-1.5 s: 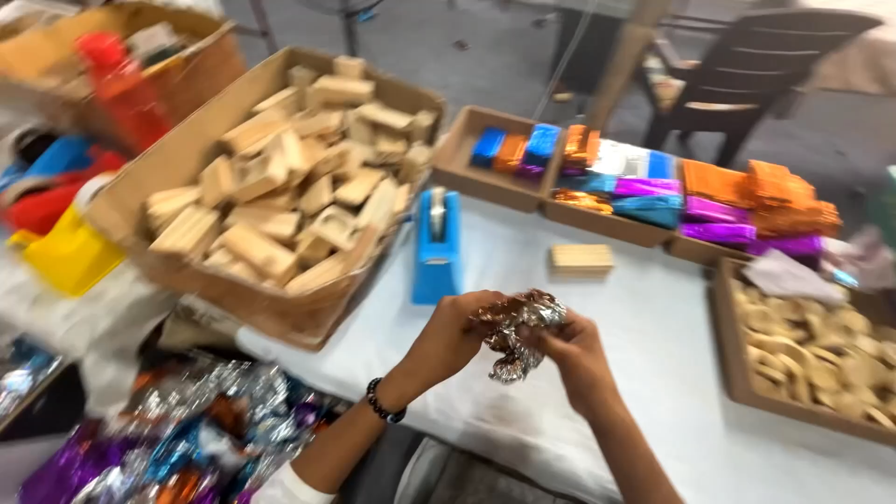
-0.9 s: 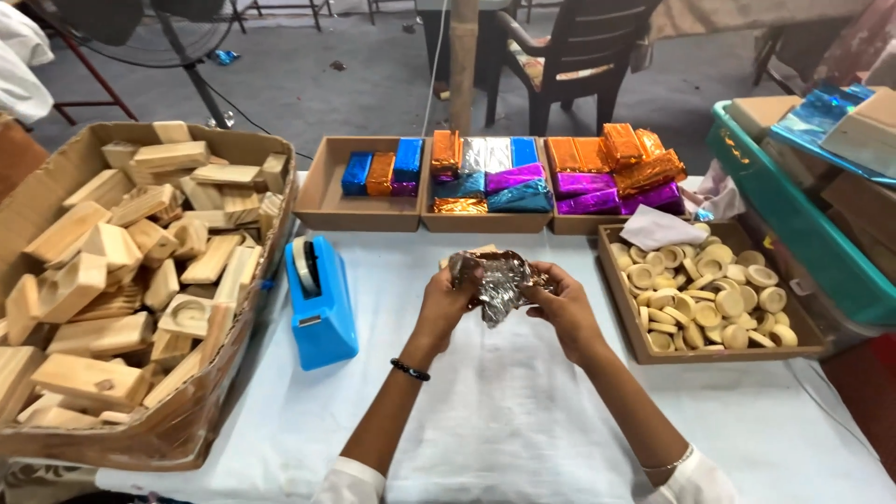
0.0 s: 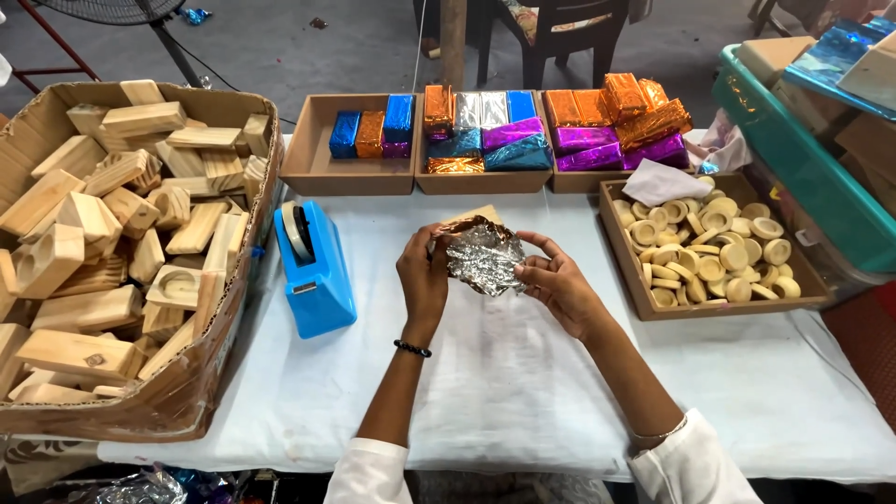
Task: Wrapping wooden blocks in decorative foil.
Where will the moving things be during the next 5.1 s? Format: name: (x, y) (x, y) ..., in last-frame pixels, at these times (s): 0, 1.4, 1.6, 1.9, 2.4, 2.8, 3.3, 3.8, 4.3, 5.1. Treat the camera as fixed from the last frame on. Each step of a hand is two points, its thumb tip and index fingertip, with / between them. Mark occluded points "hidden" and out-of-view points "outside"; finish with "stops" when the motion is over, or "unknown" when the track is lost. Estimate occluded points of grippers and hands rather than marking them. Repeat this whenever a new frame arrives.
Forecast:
copper and silver foil sheet: (484, 258) (516, 256) (511, 266) (512, 271) (522, 246) (516, 244) (518, 230) (510, 232) (501, 239) (495, 279)
left hand: (447, 229)/(443, 224) (449, 245)/(454, 238) (450, 240)/(449, 237) (452, 239)/(451, 239) (452, 238)/(453, 245) (498, 263)/(469, 255) (471, 256)/(461, 245) (450, 251)/(443, 243) (433, 256)/(427, 243) (515, 324)/(502, 269)
right hand: (517, 271)/(519, 237) (580, 246)/(588, 219) (568, 248)/(576, 219) (571, 233)/(569, 243) (602, 225)/(589, 239) (598, 229)/(587, 240) (590, 224)/(596, 203) (562, 274)/(596, 198) (563, 278)/(581, 212) (531, 279)/(540, 225)

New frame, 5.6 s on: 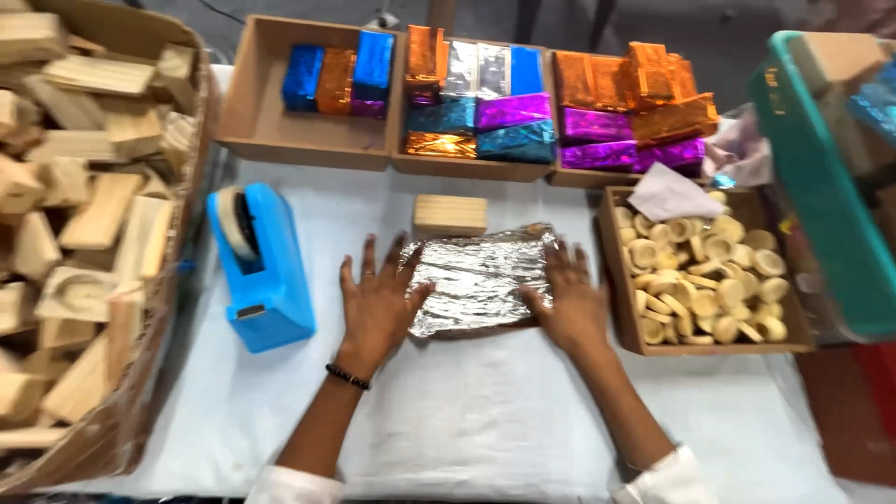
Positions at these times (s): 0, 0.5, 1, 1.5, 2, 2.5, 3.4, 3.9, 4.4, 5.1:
copper and silver foil sheet: (480, 283) (504, 284) (495, 283) (496, 283) (489, 281) (485, 268) (503, 329) (510, 323) (468, 295) (468, 270)
rectangular wooden block: (449, 214) (449, 214) (449, 214) (449, 214) (449, 214) (449, 214) (449, 214) (449, 215) (531, 200) (552, 239)
left hand: (436, 286)/(423, 244) (427, 260)/(408, 249) (413, 248)/(407, 250) (453, 278)/(455, 263) (493, 357)/(490, 285) (431, 296)/(437, 290) (506, 429)/(508, 420) (509, 368)/(518, 324) (490, 338)/(484, 294) (487, 303)/(486, 265)
right hand: (520, 290)/(548, 245) (447, 356)/(437, 322) (437, 354)/(420, 341) (435, 360)/(433, 349) (528, 257)/(541, 221) (542, 323)/(533, 285) (550, 283)/(548, 272) (470, 222)/(454, 178) (525, 231)/(542, 195) (546, 258)/(579, 235)

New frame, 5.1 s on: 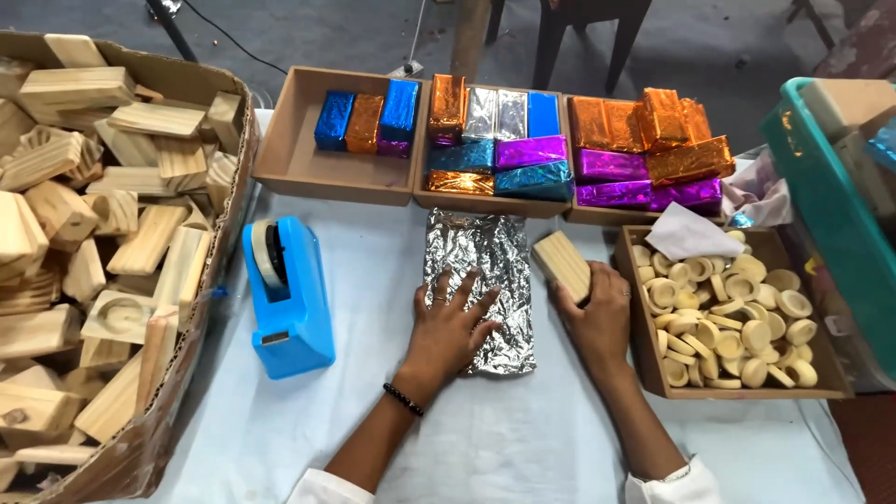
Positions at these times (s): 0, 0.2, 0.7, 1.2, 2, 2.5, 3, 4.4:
copper and silver foil sheet: (480, 291) (481, 293) (482, 294) (498, 315) (511, 308) (511, 307) (508, 305) (513, 297)
rectangular wooden block: (563, 266) (559, 268) (563, 275) (568, 267) (518, 307) (517, 300) stops
left hand: (497, 325)/(498, 288) (497, 324)/(496, 286) (489, 314)/(488, 282) (493, 324)/(487, 291) (469, 314)/(448, 298) (454, 301)/(447, 307) (455, 316)/(449, 313) (413, 272)/(408, 265)
right hand: (558, 284)/(590, 263) (556, 290)/(586, 260) (553, 294)/(582, 256) (564, 288)/(587, 258) (531, 340)/(528, 297) (533, 325)/(532, 294) (489, 409)/(486, 371) (515, 365)/(522, 363)

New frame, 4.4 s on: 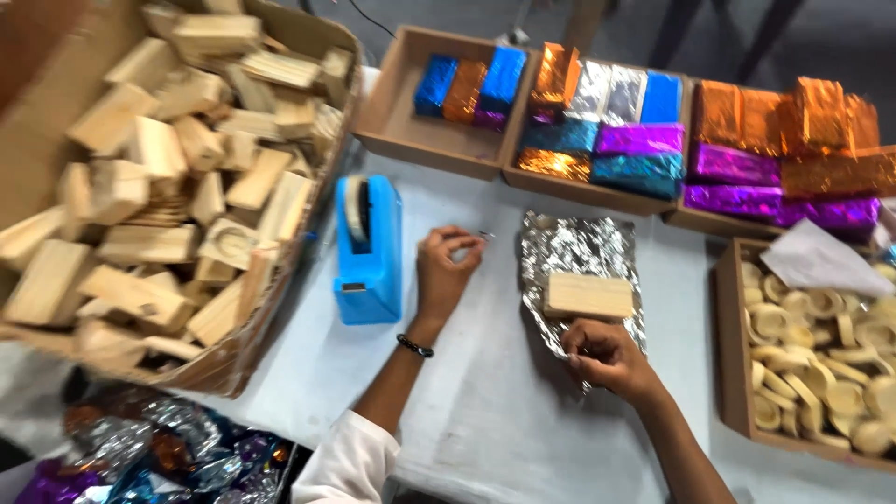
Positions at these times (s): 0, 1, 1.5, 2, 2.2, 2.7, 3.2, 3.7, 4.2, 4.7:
copper and silver foil sheet: (581, 291) (583, 289) (579, 287) (568, 297) (570, 302) (566, 302) (568, 299) (565, 299) (573, 275) (573, 278)
rectangular wooden block: (588, 297) (588, 297) (588, 297) (575, 291) (577, 295) (569, 300) (565, 290) (572, 298) stops
small scrap of tape with foil: (484, 235) (313, 288) (326, 295) stops
left hand: (480, 248)/(476, 241) (314, 298)/(309, 291) (344, 318)/(305, 297) (537, 328)/(529, 259) (531, 342)/(526, 267) (535, 340)/(529, 276) (541, 320)/(525, 271) (545, 334)/(541, 263) (554, 338)/(553, 285) (539, 286)/(521, 290)
right hand: (571, 361)/(579, 361) (555, 355)/(558, 351) (551, 361)/(552, 357) (574, 329)/(573, 308) (596, 326)/(600, 278) (587, 335)/(588, 283) (592, 336)/(605, 298) (592, 384)/(579, 374) (599, 290)/(602, 276) (606, 283)/(611, 263)

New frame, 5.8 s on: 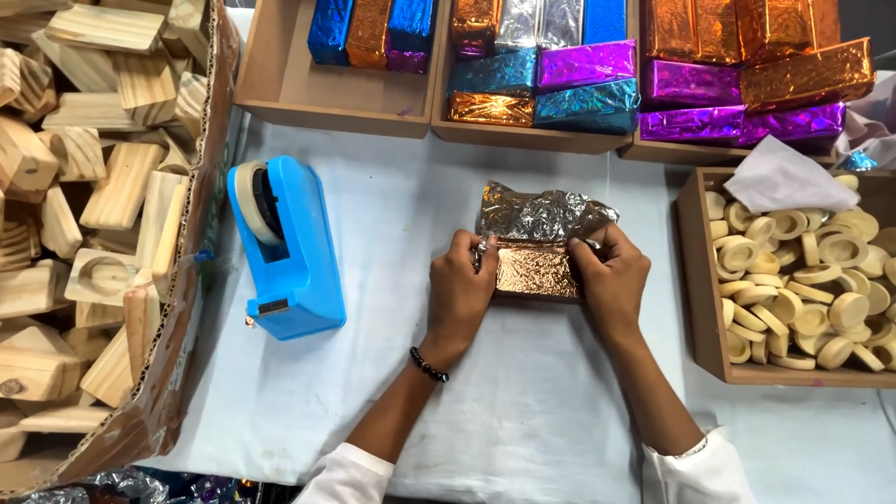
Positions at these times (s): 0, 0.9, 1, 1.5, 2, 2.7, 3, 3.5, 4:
copper and silver foil sheet: (539, 245) (540, 248) (540, 250) (544, 256) (542, 279) stops
rectangular wooden block: (535, 270) (539, 280) (539, 281) (537, 288) (541, 311) (545, 309) (547, 310) (550, 304) (554, 304)
left hand: (495, 237)/(482, 247) (518, 311)/(535, 255) (507, 303)/(532, 255) (502, 306)/(520, 266) (501, 335)/(514, 297) (504, 338)/(529, 278) (506, 342)/(517, 297) (506, 327)/(519, 295) (509, 332)/(533, 282)
right hand: (575, 239)/(576, 248) (569, 251)/(578, 258) (572, 253)/(581, 260) (553, 324)/(556, 263) (554, 351)/(551, 285) (541, 226)/(541, 215) (534, 225)/(541, 216) (515, 247)/(538, 226) (519, 232)/(537, 223)

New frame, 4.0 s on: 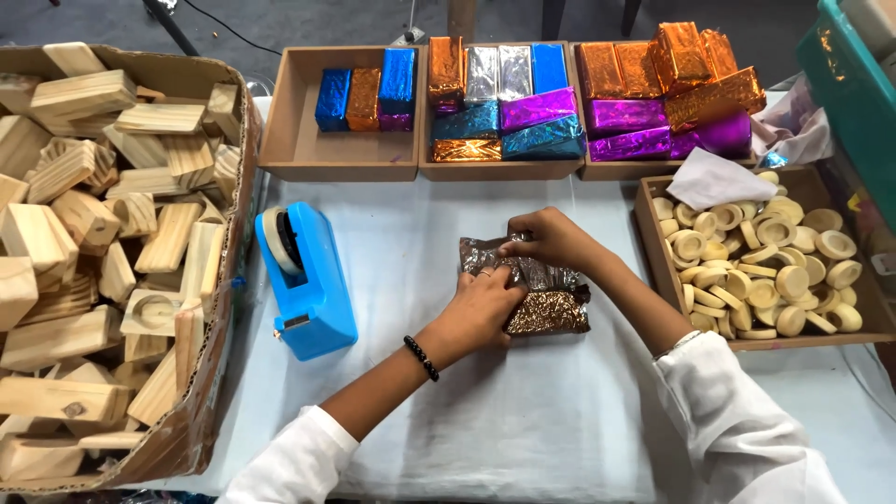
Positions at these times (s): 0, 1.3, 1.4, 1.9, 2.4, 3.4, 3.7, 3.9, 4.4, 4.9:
copper and silver foil sheet: (526, 287) (523, 321) (513, 321) (511, 321) (535, 320) (529, 320) (530, 302) (530, 295) stops
rectangular wooden block: (540, 312) (529, 327) (519, 325) (514, 323) (535, 322) (529, 323) (530, 306) (531, 298) stops
left hand: (505, 342)/(520, 295) (522, 344)/(476, 281) (521, 341)/(471, 283) (511, 359)/(509, 308) (507, 338)/(506, 334) (503, 347)/(508, 346) (490, 313)/(507, 300) (497, 304)/(507, 291) (503, 307)/(502, 290) (510, 320)/(501, 289)
right hand: (502, 252)/(517, 244) (521, 322)/(530, 318) (519, 337)/(535, 322) (522, 355)/(538, 333) (574, 347)/(562, 335) (572, 346)/(558, 335) (578, 303)/(552, 292) (573, 293)/(551, 286) (575, 291)/(547, 278) (574, 286)/(546, 273)

